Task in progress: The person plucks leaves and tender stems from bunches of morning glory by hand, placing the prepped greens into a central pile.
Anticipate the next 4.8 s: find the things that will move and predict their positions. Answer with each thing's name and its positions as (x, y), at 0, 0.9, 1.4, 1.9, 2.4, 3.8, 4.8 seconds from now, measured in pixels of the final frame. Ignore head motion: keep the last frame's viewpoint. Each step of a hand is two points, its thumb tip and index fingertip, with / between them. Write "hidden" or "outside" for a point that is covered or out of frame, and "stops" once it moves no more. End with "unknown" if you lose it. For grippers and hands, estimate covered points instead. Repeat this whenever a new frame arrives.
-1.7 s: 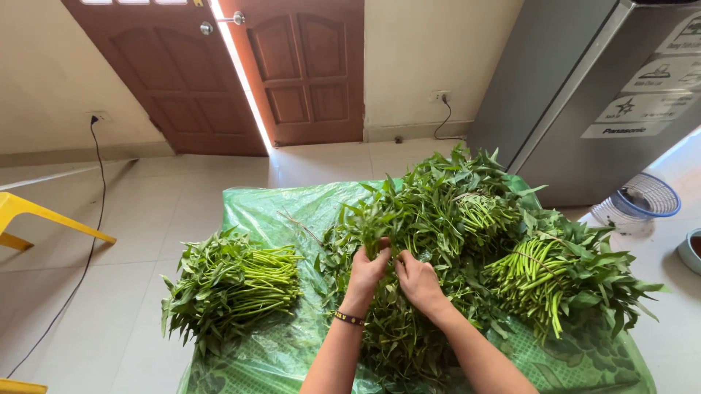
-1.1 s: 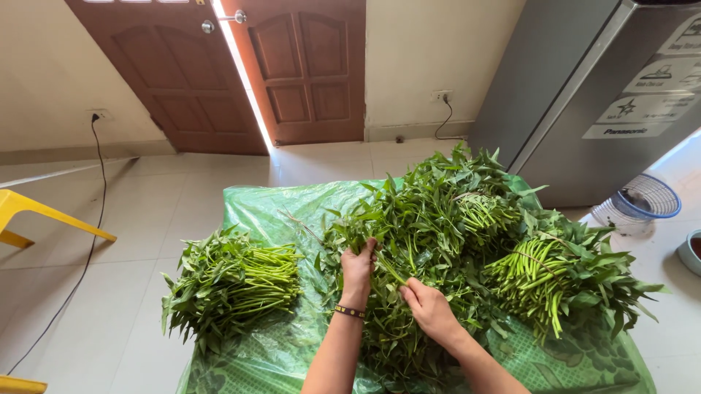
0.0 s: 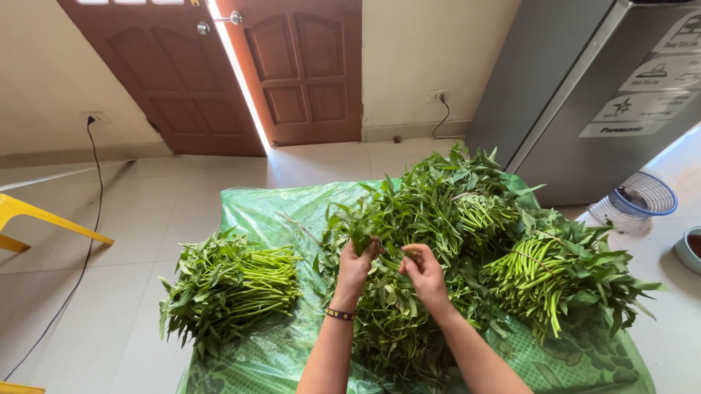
small bunch of morning glory shoots: (357, 230) (357, 225) (322, 225) (348, 233) (364, 225) (335, 220) (290, 225)
left hand: (373, 243)/(375, 239) (370, 238)/(370, 230) (335, 235)/(326, 227) (361, 241)/(363, 238) (376, 242)/(377, 242) (348, 230)/(354, 233) (308, 232)/(310, 233)
right hand: (403, 261)/(402, 251) (390, 269)/(388, 265) (406, 255)/(417, 251) (394, 276)/(392, 272) (380, 267)/(382, 253) (401, 253)/(397, 260) (412, 272)/(409, 267)

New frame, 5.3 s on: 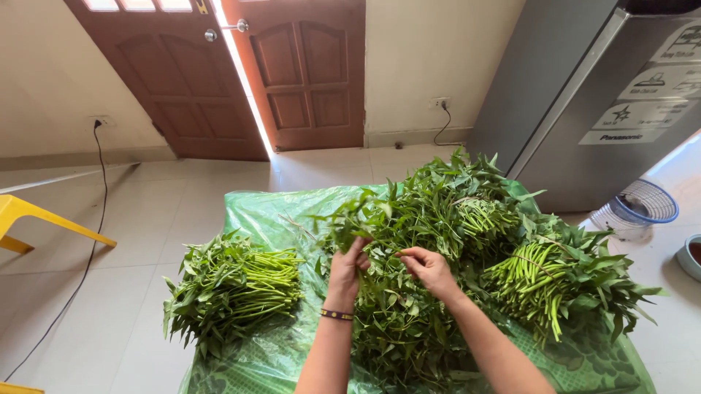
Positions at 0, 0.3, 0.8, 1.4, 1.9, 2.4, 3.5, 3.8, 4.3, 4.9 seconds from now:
small bunch of morning glory shoots: (348, 228) (357, 228) (351, 229) (363, 235) (331, 228) (328, 227) (343, 232) (354, 233) (348, 233) (320, 225)
left hand: (356, 239)/(361, 236) (371, 243)/(373, 243) (364, 239)/(367, 243) (378, 247)/(377, 248) (343, 235)/(351, 238) (342, 236)/(346, 240) (361, 241)/(364, 245) (368, 246)/(377, 250) (365, 247)/(367, 247) (336, 236)/(336, 242)
right hand: (404, 260)/(397, 255) (387, 262)/(382, 260) (384, 255)/(385, 253) (388, 254)/(389, 252) (384, 271)/(380, 277) (404, 253)/(412, 252) (384, 260)/(386, 262) (381, 278)/(383, 275) (382, 264)/(389, 271) (393, 277)/(389, 264)

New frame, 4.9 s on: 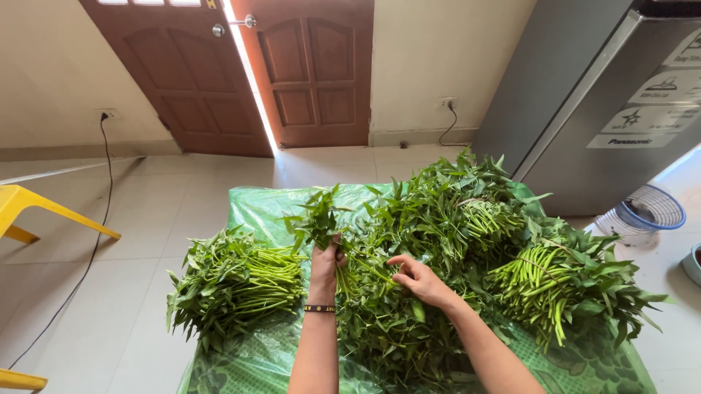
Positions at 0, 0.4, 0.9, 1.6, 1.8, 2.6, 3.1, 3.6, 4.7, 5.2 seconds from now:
small bunch of morning glory shoots: (322, 223) (353, 231) (328, 222) (341, 225) (345, 226) (331, 223) (323, 222) (344, 228) (335, 225) (346, 227)
left hand: (338, 235)/(337, 241) (368, 245)/(366, 248) (345, 236)/(347, 239) (356, 237)/(356, 244) (361, 238)/(361, 244) (344, 233)/(346, 240) (340, 233)/(340, 240) (357, 242)/(359, 245) (356, 237)/(357, 240) (362, 239)/(363, 242)
right hand: (394, 277)/(391, 264) (376, 257)/(377, 249) (387, 268)/(391, 266) (381, 259)/(382, 250) (375, 255)/(374, 245) (381, 259)/(380, 255) (411, 264)/(409, 256) (371, 260)/(375, 266) (392, 282)/(391, 289) (382, 271)/(383, 270)

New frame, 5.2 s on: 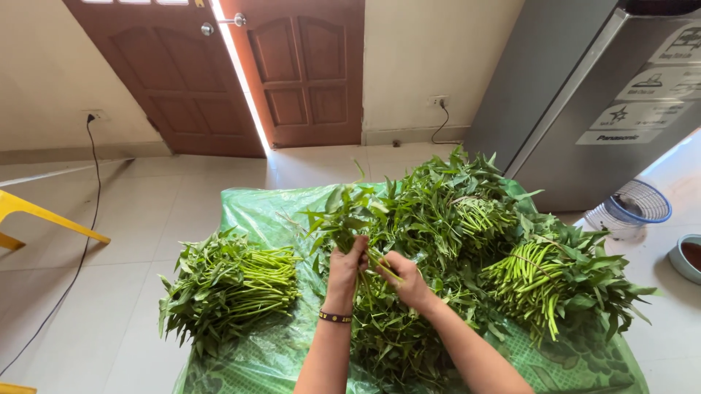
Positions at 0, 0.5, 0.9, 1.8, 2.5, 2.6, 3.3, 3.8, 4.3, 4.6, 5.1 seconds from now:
small bunch of morning glory shoots: (344, 225) (327, 224) (313, 221) (298, 224) (370, 228) (371, 227) (309, 228) (350, 232) (350, 234) (363, 237) (359, 233)
left hand: (360, 237)/(360, 240) (345, 233)/(348, 236) (330, 229)/(337, 231) (318, 230)/(325, 234) (388, 244)/(389, 246) (388, 244)/(390, 245) (333, 232)/(336, 234) (365, 245)/(372, 241) (364, 242)/(369, 241) (381, 252)/(380, 253) (365, 249)/(367, 256)
right hand: (380, 268)/(381, 268) (383, 264)/(381, 268) (385, 272)/(380, 269) (393, 273)/(395, 278) (399, 252)/(401, 242) (394, 256)/(395, 248) (412, 290)/(411, 277) (380, 263)/(376, 250) (377, 266)/(375, 259) (391, 250)/(391, 243) (419, 241)/(417, 241)

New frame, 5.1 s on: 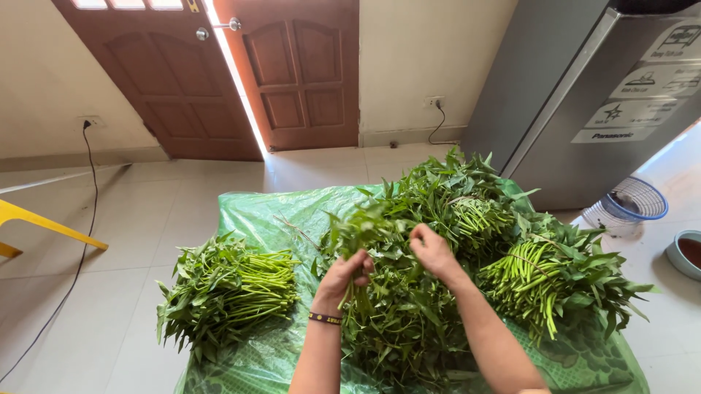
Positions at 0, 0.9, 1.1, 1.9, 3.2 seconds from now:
small bunch of morning glory shoots: (355, 235) (356, 232) (345, 235) (325, 230) (342, 232)
left hand: (361, 251)/(364, 258) (376, 244)/(373, 244) (361, 240)/(361, 242) (346, 234)/(347, 242) (362, 238)/(367, 241)
right hand: (415, 242)/(413, 242) (389, 259)/(392, 260) (391, 272)/(393, 275) (415, 240)/(429, 244) (393, 274)/(397, 273)

